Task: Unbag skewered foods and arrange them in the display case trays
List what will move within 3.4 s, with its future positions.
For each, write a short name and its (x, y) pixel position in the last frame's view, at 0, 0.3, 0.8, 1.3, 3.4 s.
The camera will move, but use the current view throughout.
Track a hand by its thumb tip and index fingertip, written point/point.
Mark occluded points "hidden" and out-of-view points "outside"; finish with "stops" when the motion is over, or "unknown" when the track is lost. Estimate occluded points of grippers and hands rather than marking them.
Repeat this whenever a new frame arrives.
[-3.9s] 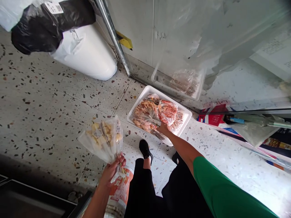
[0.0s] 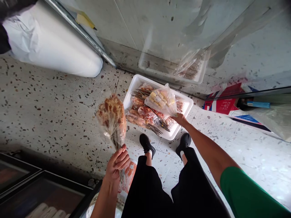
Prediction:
bunch of marinated meat skewers: (113, 123) (94, 131) (108, 141) (104, 145) (93, 161)
clear plastic bag: (112, 123) (93, 131) (107, 142) (103, 146) (91, 163)
left hand: (123, 151)/(122, 152) (112, 163)/(111, 165) (119, 173)/(118, 179) (114, 176)/(115, 182) (101, 198)/(101, 213)
right hand: (170, 117)/(172, 118) (169, 117)/(172, 117) (171, 118)/(176, 116) (152, 133)/(154, 128) unknown

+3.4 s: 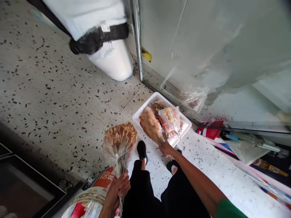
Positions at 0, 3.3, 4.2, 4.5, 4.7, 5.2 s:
bunch of marinated meat skewers: (121, 144) outside hidden hidden hidden hidden
clear plastic bag: (119, 145) outside hidden hidden hidden hidden
left hand: (126, 173)/(121, 186) outside unknown

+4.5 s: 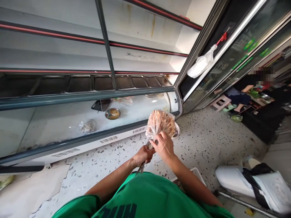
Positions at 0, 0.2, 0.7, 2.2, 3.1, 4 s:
bunch of marinated meat skewers: (160, 127) (153, 124) (156, 120) (193, 105) (192, 104) (193, 100)
clear plastic bag: (160, 125) (153, 122) (156, 120) (193, 105) (193, 103) (191, 102)
left hand: (159, 150)/(150, 154) (152, 147)/(143, 153) (155, 137)/(147, 140) (189, 110)/(188, 117) (190, 111)/(183, 116) (192, 108)/(185, 111)
right hand: (154, 138)/(157, 138) (150, 134)/(149, 134) (168, 120)/(169, 123) (196, 115)/(200, 111) (195, 111)/(194, 108) (196, 116)/(197, 118)

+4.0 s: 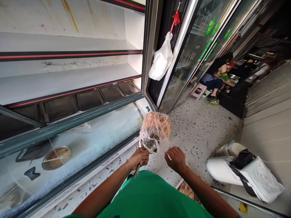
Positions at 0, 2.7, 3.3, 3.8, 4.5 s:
bunch of marinated meat skewers: (155, 130) (154, 132) (154, 133) (159, 141) (158, 143)
left hand: (153, 151)/(145, 156) (153, 149)/(146, 150) (149, 150)/(141, 153) (150, 160)/(139, 161) (149, 162)/(141, 163)
right hand: (165, 152)/(167, 153) (167, 143)/(166, 146) unknown

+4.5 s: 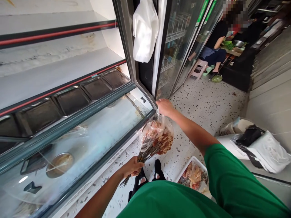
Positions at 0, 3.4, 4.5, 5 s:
bunch of marinated meat skewers: (156, 142) (129, 146) (114, 135) (112, 132)
left hand: (146, 166)/(138, 168) (127, 172)/(122, 178) (120, 158)/(119, 166) (119, 152)/(116, 163)

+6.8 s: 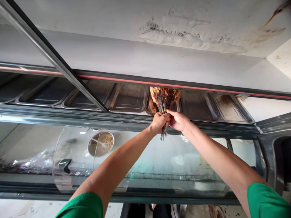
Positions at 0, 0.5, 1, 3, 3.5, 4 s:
bunch of marinated meat skewers: (164, 101) (164, 99) (163, 99) (134, 95) stops
left hand: (172, 114)/(167, 118) (171, 112)/(167, 114) (171, 109)/(167, 112) unknown

